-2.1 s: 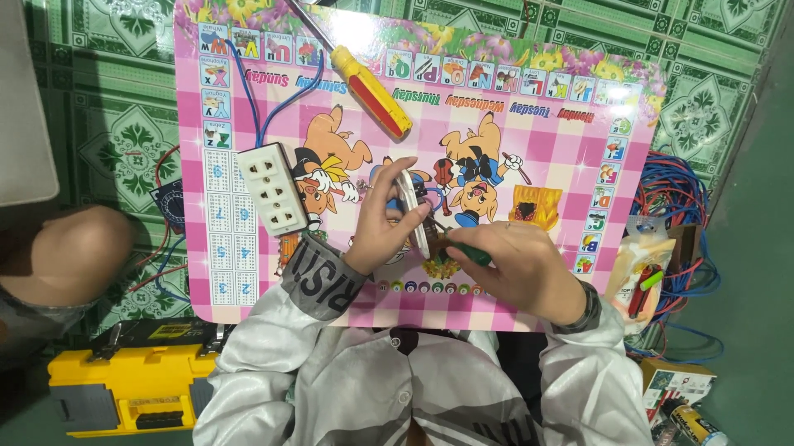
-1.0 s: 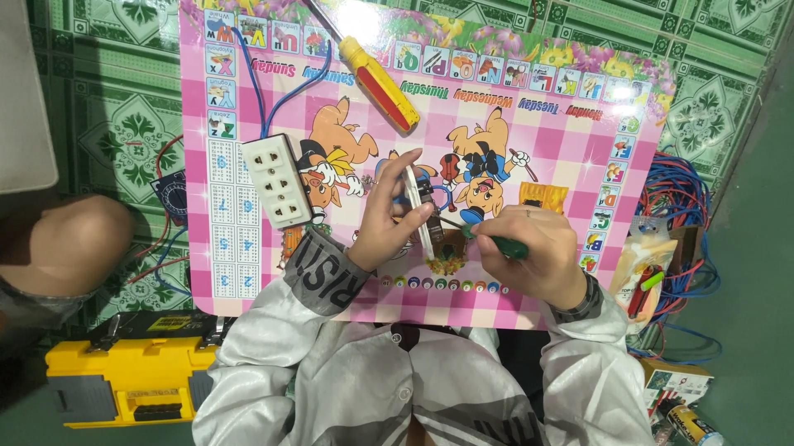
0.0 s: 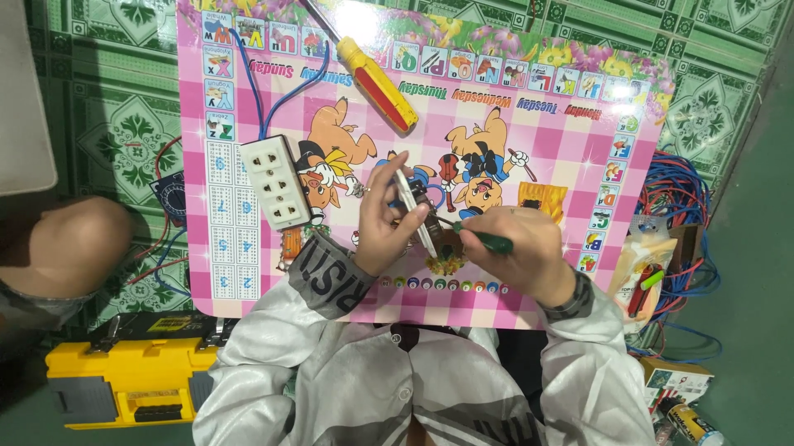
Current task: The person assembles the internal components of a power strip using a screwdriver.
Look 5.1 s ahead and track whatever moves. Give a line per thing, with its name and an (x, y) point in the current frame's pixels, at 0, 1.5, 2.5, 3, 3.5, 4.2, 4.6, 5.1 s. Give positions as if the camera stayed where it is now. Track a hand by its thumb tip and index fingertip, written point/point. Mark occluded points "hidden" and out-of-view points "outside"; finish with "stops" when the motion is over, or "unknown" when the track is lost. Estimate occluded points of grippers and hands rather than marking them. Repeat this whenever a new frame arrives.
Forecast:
green-handled screwdriver: (476, 235) (485, 252) (480, 257) (487, 251) (477, 253) (485, 254) (487, 252) (468, 257)
left hand: (424, 209)/(406, 158) (406, 206)/(373, 154) (426, 219)/(393, 171) (425, 216)/(394, 170) (418, 208)/(391, 163) (423, 211)/(392, 167) stops
right hand: (463, 236)/(464, 232) (480, 262)/(487, 253) (472, 264)/(485, 261) (478, 240)/(498, 253) (473, 262)/(478, 256) (482, 242)/(507, 261) (479, 254)/(518, 273) (457, 274)/(463, 261)

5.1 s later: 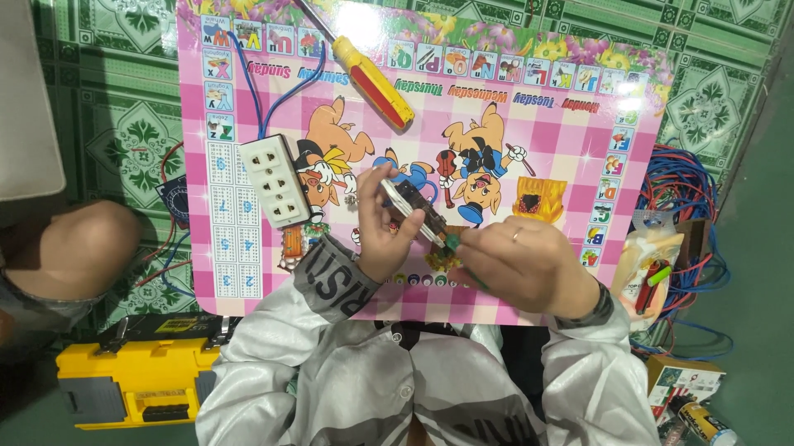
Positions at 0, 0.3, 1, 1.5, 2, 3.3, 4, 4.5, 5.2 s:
white power strip faceplate with brown socket block: (414, 212) (414, 215) (398, 204) (219, 213) (287, 242) (411, 224) stops
green-handled screwdriver: (462, 250) (455, 258) (519, 246) (549, 148) (399, 206) (452, 203) (454, 199) (450, 195) (525, 206)
left hand: (419, 211)/(387, 166) (424, 217)/(391, 176) (406, 211)/(357, 170) (161, 225)/(166, 163) (286, 255)/(244, 193) (418, 245)/(410, 169) (426, 247)/(402, 163) stops
right hand: (451, 267)/(457, 255) (449, 273)/(467, 276) (538, 231)/(528, 234) (575, 107)/(569, 132) (400, 212)/(390, 204) (420, 218)/(419, 217) (425, 214)/(422, 209) (428, 213)/(419, 205) (514, 224)/(510, 188)

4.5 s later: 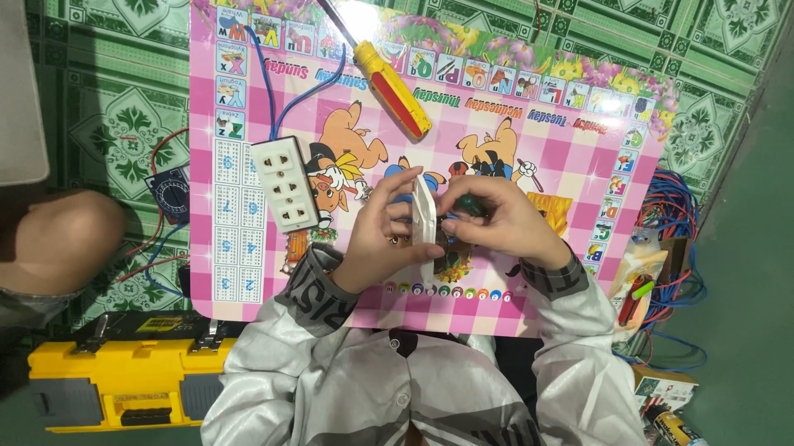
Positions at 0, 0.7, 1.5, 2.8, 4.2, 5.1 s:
green-handled screwdriver: (466, 206) (548, 223) (504, 254) (514, 255) (512, 250) (498, 250)
left hand: (444, 257)/(418, 171) (441, 259)/(422, 173) (437, 243)/(418, 169) (435, 246)/(424, 175) (440, 241)/(429, 176) (444, 244)/(432, 179)
right hand: (443, 222)/(435, 213) (537, 240)/(532, 203) (506, 268)/(497, 255) (521, 272)/(509, 258) (515, 268)/(510, 257) (486, 255)/(494, 245)

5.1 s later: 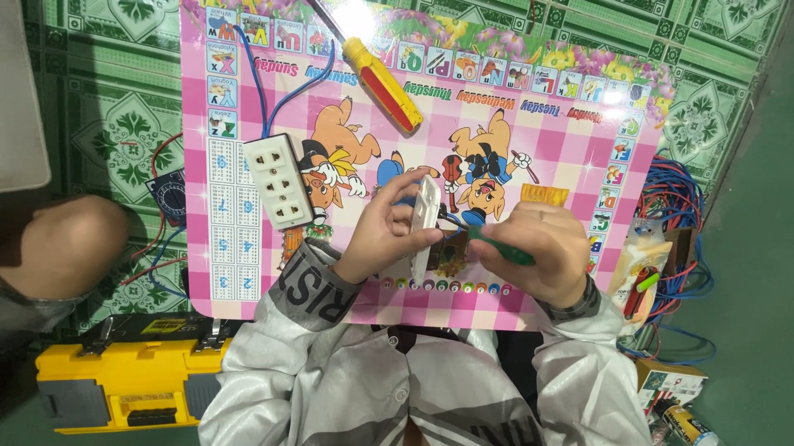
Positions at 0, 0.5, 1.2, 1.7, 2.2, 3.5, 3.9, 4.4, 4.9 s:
green-handled screwdriver: (489, 240) (496, 231) (498, 234) (506, 242) (513, 247) (452, 233) (460, 231) (467, 228) (469, 233)
right hand: (477, 245)/(484, 235) (508, 240)/(497, 223) (505, 244)/(503, 231) (523, 262)/(511, 244) (528, 270)/(514, 246) (435, 221)/(438, 219) (441, 221)/(448, 221) (441, 219)/(441, 219) (437, 219)/(438, 220)

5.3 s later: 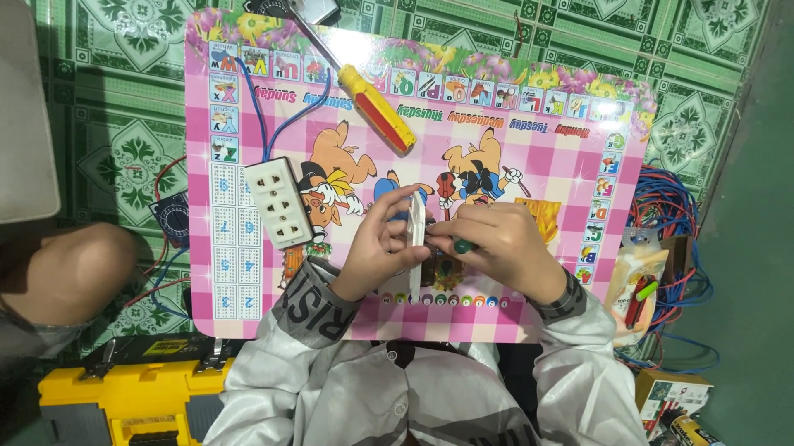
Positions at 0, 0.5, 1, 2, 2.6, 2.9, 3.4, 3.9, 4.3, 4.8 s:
white power strip faceplate with brown socket block: (417, 245) (417, 244) (419, 245) (416, 241) (418, 242) (419, 243) (401, 232) (380, 221) (402, 232) (416, 241)
green-handled screwdriver: (462, 245) (466, 244) (529, 234) (489, 230) (485, 232) (473, 245) (544, 207) (483, 266) (474, 259) (464, 242)
left hand: (429, 254)/(416, 189) (428, 251)/(415, 189) (425, 242)/(415, 191) (421, 240)/(420, 189) (423, 240)/(421, 188) (428, 241)/(422, 188) (406, 219)/(403, 174) (377, 213)/(378, 167) (408, 230)/(398, 175) (428, 250)/(413, 186)
right hand: (432, 236)/(435, 234) (439, 231)/(439, 233) (542, 235)/(528, 189) (477, 235)/(482, 227) (470, 237)/(480, 227) (448, 248)/(465, 243) (529, 195)/(520, 199) (466, 260)/(467, 252) (460, 251)/(461, 249) (441, 231)/(440, 234)

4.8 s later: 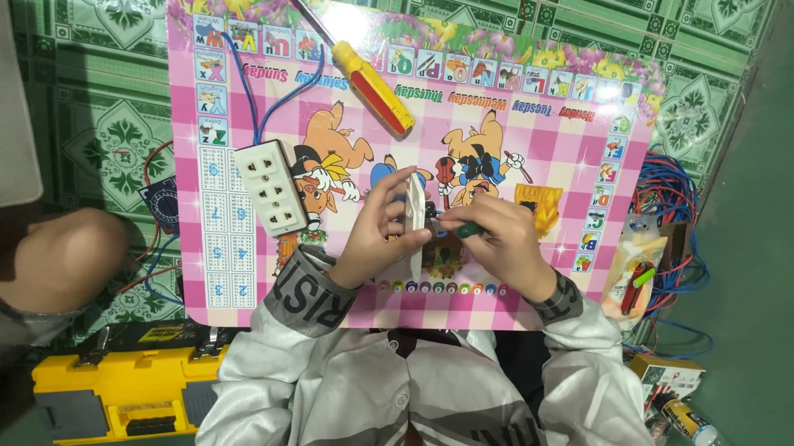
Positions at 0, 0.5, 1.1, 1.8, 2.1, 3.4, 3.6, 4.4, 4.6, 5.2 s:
green-handled screwdriver: (466, 229) (458, 221) (460, 199) (458, 203) (457, 203) (469, 210) (465, 215) (471, 213) (506, 190) (505, 234)
right hand: (443, 218)/(442, 221) (440, 216)/(441, 213) (437, 214)/(437, 191) (433, 216)/(428, 199) (435, 214)/(429, 198) (438, 217)/(434, 211) (441, 215)/(433, 213) (441, 221)/(441, 210) (492, 190)/(477, 176) (496, 242)/(499, 231)

